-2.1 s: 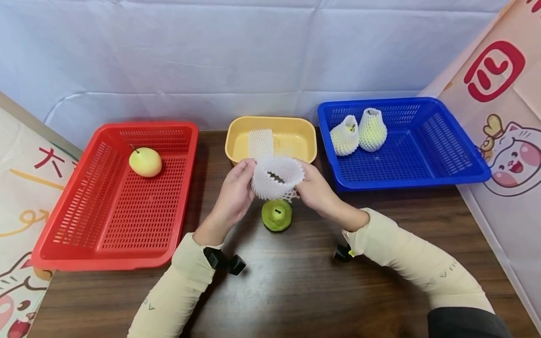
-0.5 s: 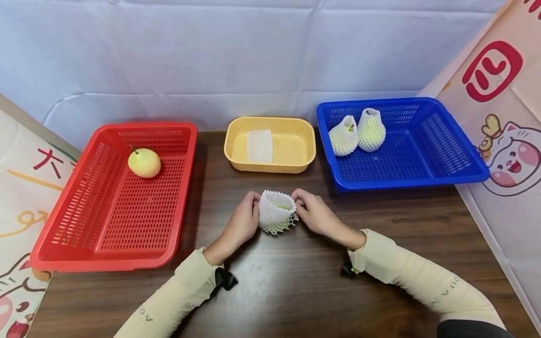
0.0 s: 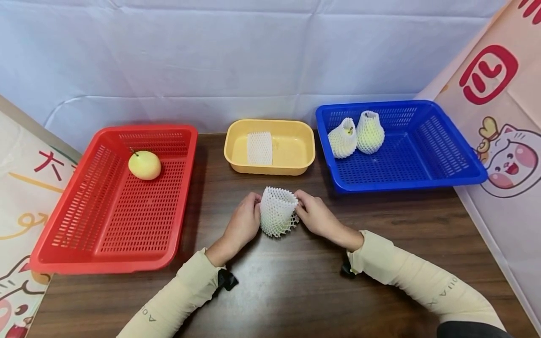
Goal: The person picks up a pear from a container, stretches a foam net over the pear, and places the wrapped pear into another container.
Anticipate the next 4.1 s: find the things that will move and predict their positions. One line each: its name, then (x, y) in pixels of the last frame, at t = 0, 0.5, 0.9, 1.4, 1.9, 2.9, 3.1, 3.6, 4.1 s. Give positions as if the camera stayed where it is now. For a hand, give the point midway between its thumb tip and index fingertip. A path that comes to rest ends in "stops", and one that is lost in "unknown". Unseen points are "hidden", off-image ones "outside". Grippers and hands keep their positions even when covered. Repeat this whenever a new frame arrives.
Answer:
left hand: (267, 202) (269, 210) (279, 213) (279, 217) stops
right hand: (299, 204) (300, 202) (295, 206) (288, 216) (289, 220) (285, 219) stops

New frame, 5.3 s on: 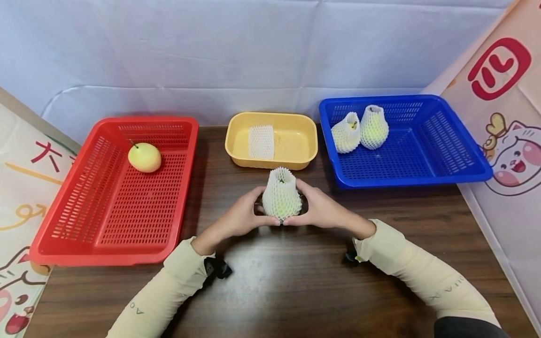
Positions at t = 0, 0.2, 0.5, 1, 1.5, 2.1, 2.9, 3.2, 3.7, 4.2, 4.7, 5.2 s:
yellow-green pear: (281, 200) (282, 196) (281, 195) (279, 190) (278, 179) (282, 179) (281, 179) (280, 179) (280, 180) (285, 184) (288, 186) (319, 163)
white foam net: (281, 195) (282, 192) (281, 192) (279, 187) (277, 178) (282, 179) (281, 179) (280, 179) (280, 180) (285, 185) (288, 187) (322, 161)
left hand: (282, 205) (283, 203) (283, 201) (281, 195) (267, 176) (273, 181) (272, 180) (272, 181) (274, 183) (274, 181) (274, 178) (291, 171)
right hand: (290, 202) (290, 200) (289, 201) (292, 192) (298, 182) (297, 174) (299, 175) (297, 176) (293, 183) (293, 186) (294, 187) (324, 165)

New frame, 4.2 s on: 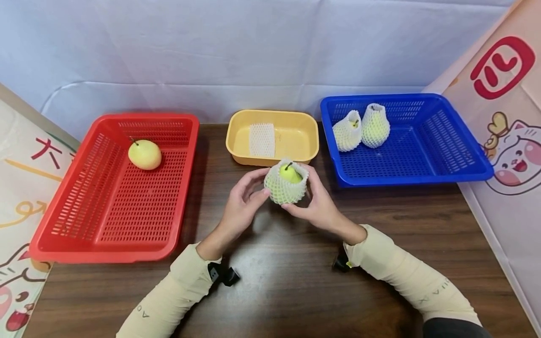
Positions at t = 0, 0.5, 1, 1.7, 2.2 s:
yellow-green pear: (286, 182) (289, 184) (320, 161) (394, 90) (427, 71)
white foam net: (286, 183) (289, 185) (324, 160) (400, 86) (431, 69)
left hand: (275, 180) (275, 176) (292, 169) (345, 163) (346, 166)
right hand: (294, 185) (295, 186) (326, 164) (396, 90) (433, 71)

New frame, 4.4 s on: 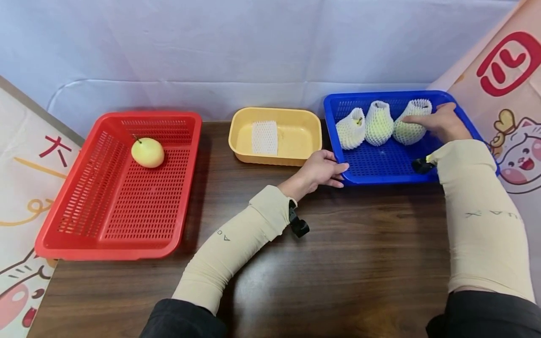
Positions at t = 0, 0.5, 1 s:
right hand: (435, 110) (435, 97) (429, 87)

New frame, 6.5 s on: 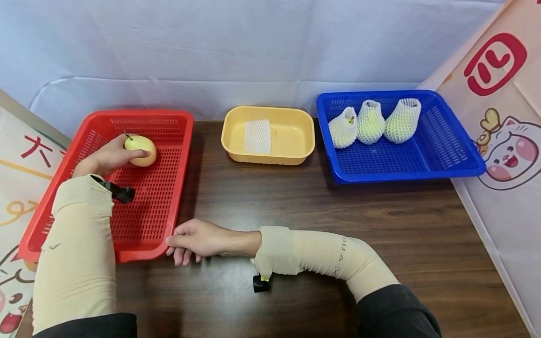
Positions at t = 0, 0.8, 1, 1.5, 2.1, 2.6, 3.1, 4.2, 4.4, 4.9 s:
yellow pear: (140, 151) (134, 136) (133, 134) (148, 128) (205, 159) (229, 164) (239, 165) (270, 198) (274, 198) (275, 199)
left hand: (153, 148) (145, 133) (145, 131) (156, 125) (215, 155) (235, 161) (243, 166) (271, 196) (276, 197) (277, 199)
right hand: (174, 249) (177, 250) (188, 239) (223, 189) (237, 144) (241, 153) (250, 162) (279, 196) (282, 196) (284, 199)

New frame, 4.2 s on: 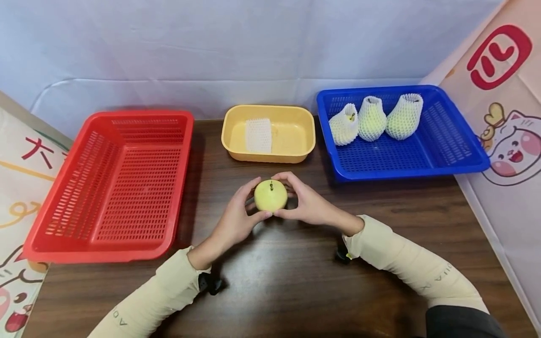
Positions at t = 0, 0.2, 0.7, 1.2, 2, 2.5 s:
right hand: (280, 195) (283, 195) (285, 198) (285, 199) (291, 138) (279, 118)

